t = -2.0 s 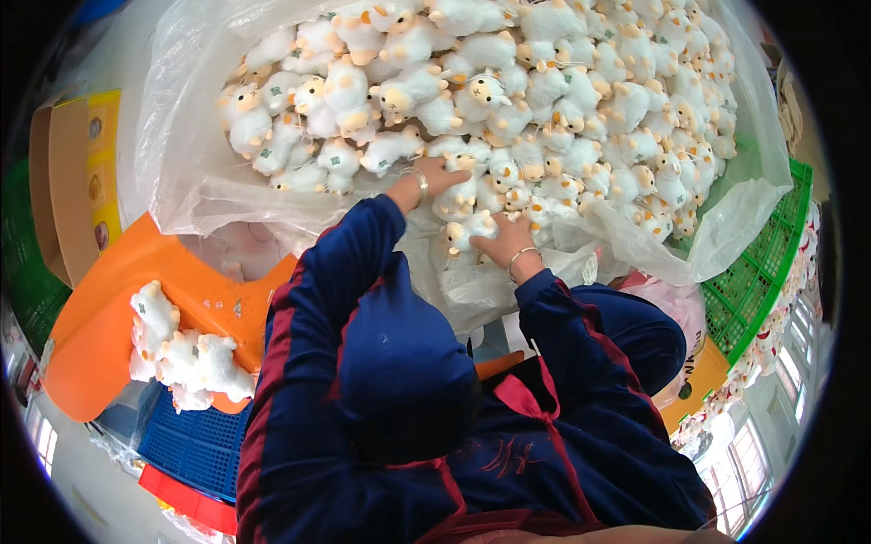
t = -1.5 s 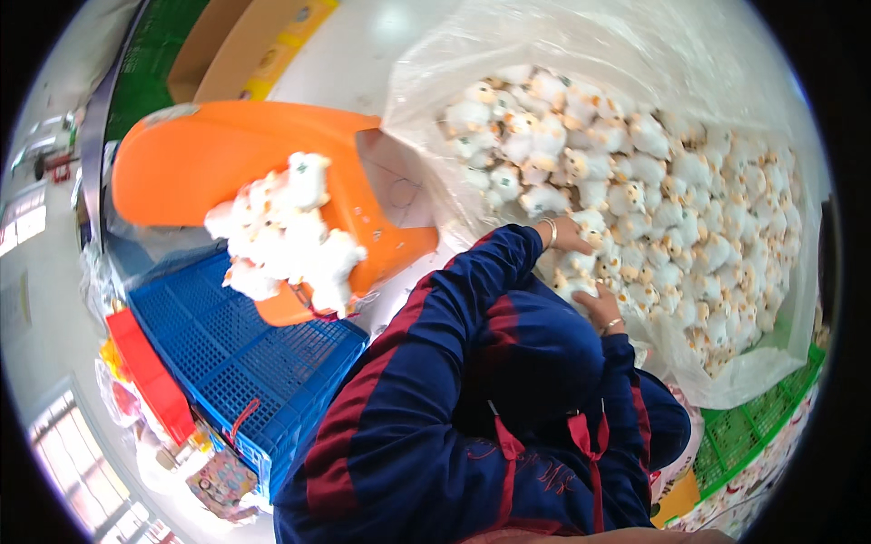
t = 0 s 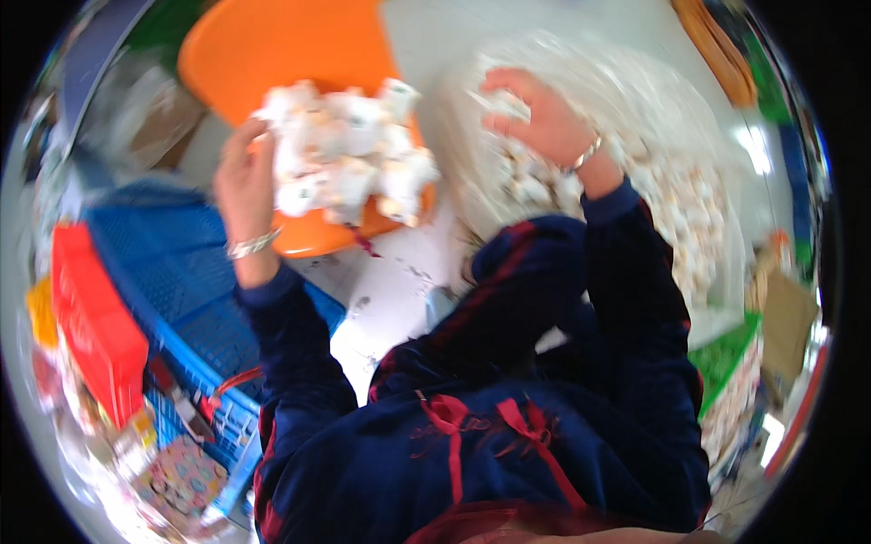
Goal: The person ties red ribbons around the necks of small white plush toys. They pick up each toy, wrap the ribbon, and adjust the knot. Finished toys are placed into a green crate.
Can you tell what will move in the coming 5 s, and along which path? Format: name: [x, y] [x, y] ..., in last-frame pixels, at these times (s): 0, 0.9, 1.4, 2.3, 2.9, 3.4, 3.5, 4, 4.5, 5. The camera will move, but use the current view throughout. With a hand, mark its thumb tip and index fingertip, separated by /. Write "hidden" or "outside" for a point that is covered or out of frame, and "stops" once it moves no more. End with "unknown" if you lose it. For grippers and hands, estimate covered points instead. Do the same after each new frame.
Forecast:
handful of white plush toys: hidden [484, 178] [492, 193] [524, 191] [434, 169] [501, 171] [510, 152] [264, 57] [221, 206] [254, 236]
handful of white plush toys: hidden [507, 272] [512, 260] [543, 216] [466, 183] [543, 191] [559, 176] [367, 71] [435, 83] [288, 171]
left hand: [275, 137]/[271, 126] [467, 223]/[475, 196] [487, 216]/[473, 206] [535, 209]/[528, 203] [451, 177]/[450, 179] [526, 180]/[521, 170] [538, 166]/[529, 151] [298, 67]/[303, 64] [243, 190]/[241, 173] [263, 221]/[265, 205]
right hand: [491, 123]/[487, 91] [503, 274]/[527, 260] [515, 264]/[518, 258] [538, 213]/[537, 213] [473, 178]/[467, 166] [545, 187]/[532, 167] [562, 177]/[547, 145] [369, 61]/[354, 58] [422, 71]/[404, 62] [286, 201]/[282, 145]

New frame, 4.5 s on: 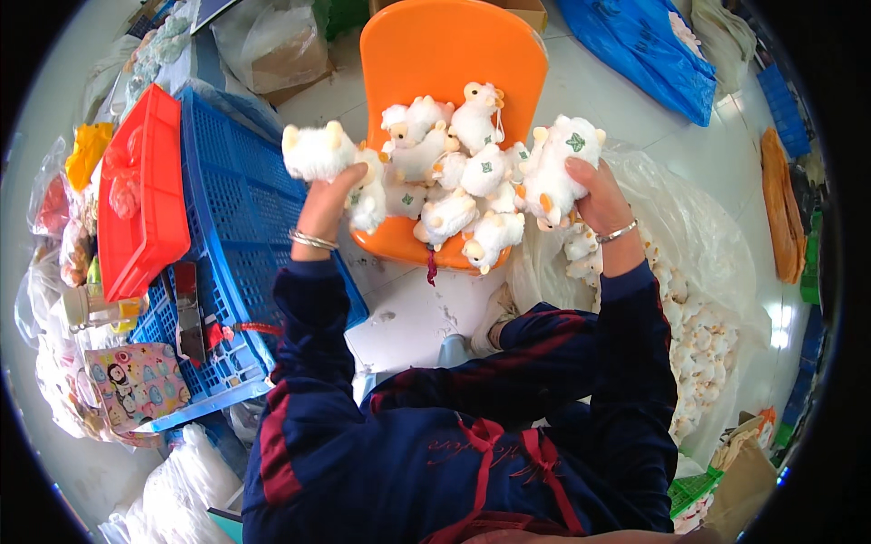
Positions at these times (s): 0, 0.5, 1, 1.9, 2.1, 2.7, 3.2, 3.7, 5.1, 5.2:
handful of white plush toys: [333, 166] [342, 208] [323, 220] [392, 219] stops
handful of white plush toys: [559, 166] [404, 171] [392, 201] [422, 192] [422, 192] [422, 192] hidden hidden hidden hidden
handful of white plush toys: hidden hidden hidden hidden hidden hidden [524, 343] [513, 360] [551, 280] [560, 275]
handful of white plush toys: hidden hidden hidden hidden hidden hidden [532, 374] [543, 377] [561, 320] [566, 317]
left hand: [362, 165]/[362, 148] [358, 200]/[362, 187] [332, 207]/[343, 198] [377, 152]/[353, 128] [365, 198]/[334, 180] [344, 194]/[328, 177] [617, 267]/[616, 259] [512, 357]/[533, 367] [566, 294]/[563, 283] [575, 290]/[572, 281]
right hand: [567, 157]/[548, 138] [399, 197]/[415, 148] [400, 230]/[406, 173] [568, 200]/[572, 185] [565, 205]/[565, 193] [674, 303]/[668, 294] [508, 373]/[509, 376] [538, 372]/[548, 383] [547, 325]/[555, 319] [552, 323]/[557, 318]

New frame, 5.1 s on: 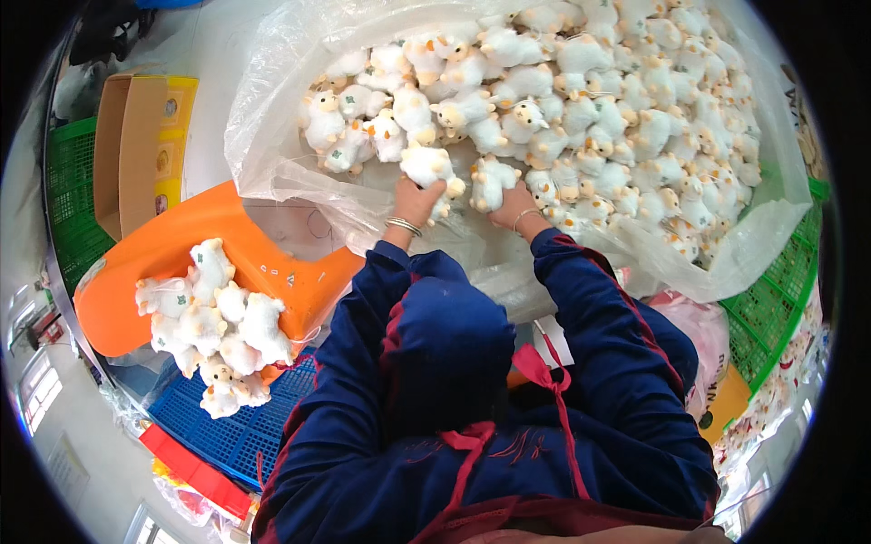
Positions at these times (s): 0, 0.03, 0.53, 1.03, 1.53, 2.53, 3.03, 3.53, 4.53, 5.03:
orange plastic chair: [197, 279] [197, 279] [197, 279] [197, 279] [197, 279] [194, 297] [189, 307] [196, 316] stops
handful of white plush toys: [430, 174] [426, 165] [514, 430] [471, 450] stops
handful of white plush toys: [491, 184] [491, 179] [758, 368] [518, 416] [531, 416] [525, 422] [504, 427] [530, 428] [505, 439] [506, 444]
bunch of red ribbons: hidden hidden [656, 397] [656, 397] [656, 397] [656, 397] [656, 397] [656, 397] [653, 348] [687, 394]
left hand: [443, 185]/[435, 172] [439, 178]/[434, 165] [486, 461]/[534, 434] [476, 414]/[481, 390] [353, 310]/[356, 293] [330, 285]/[327, 275] [339, 294]/[334, 283] [371, 304]/[377, 296] [519, 430]/[536, 421] [519, 432]/[536, 425]
right hand: [481, 208]/[487, 188] [481, 205]/[487, 186] [715, 371]/[741, 324] [504, 448]/[506, 411] [521, 441]/[547, 400] [514, 445]/[536, 403] [495, 449]/[517, 407] [520, 450]/[516, 415] [635, 355]/[667, 341] [696, 405]/[701, 394]

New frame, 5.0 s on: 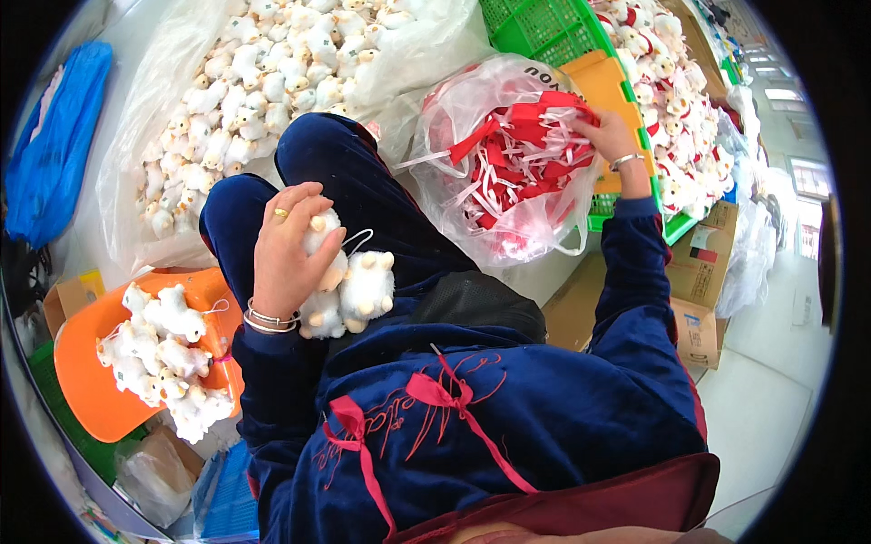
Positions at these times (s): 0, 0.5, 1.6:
handful of white plush toys: [320, 242] [312, 230] [303, 218]
bunch of red ribbons: [551, 120] [616, 94] [350, 293]
left hand: [337, 234]/[327, 207] [319, 230]/[302, 194] [333, 316]/[321, 294]
right hand: [572, 115]/[572, 110] [641, 80]/[638, 76] [413, 244]/[405, 230]

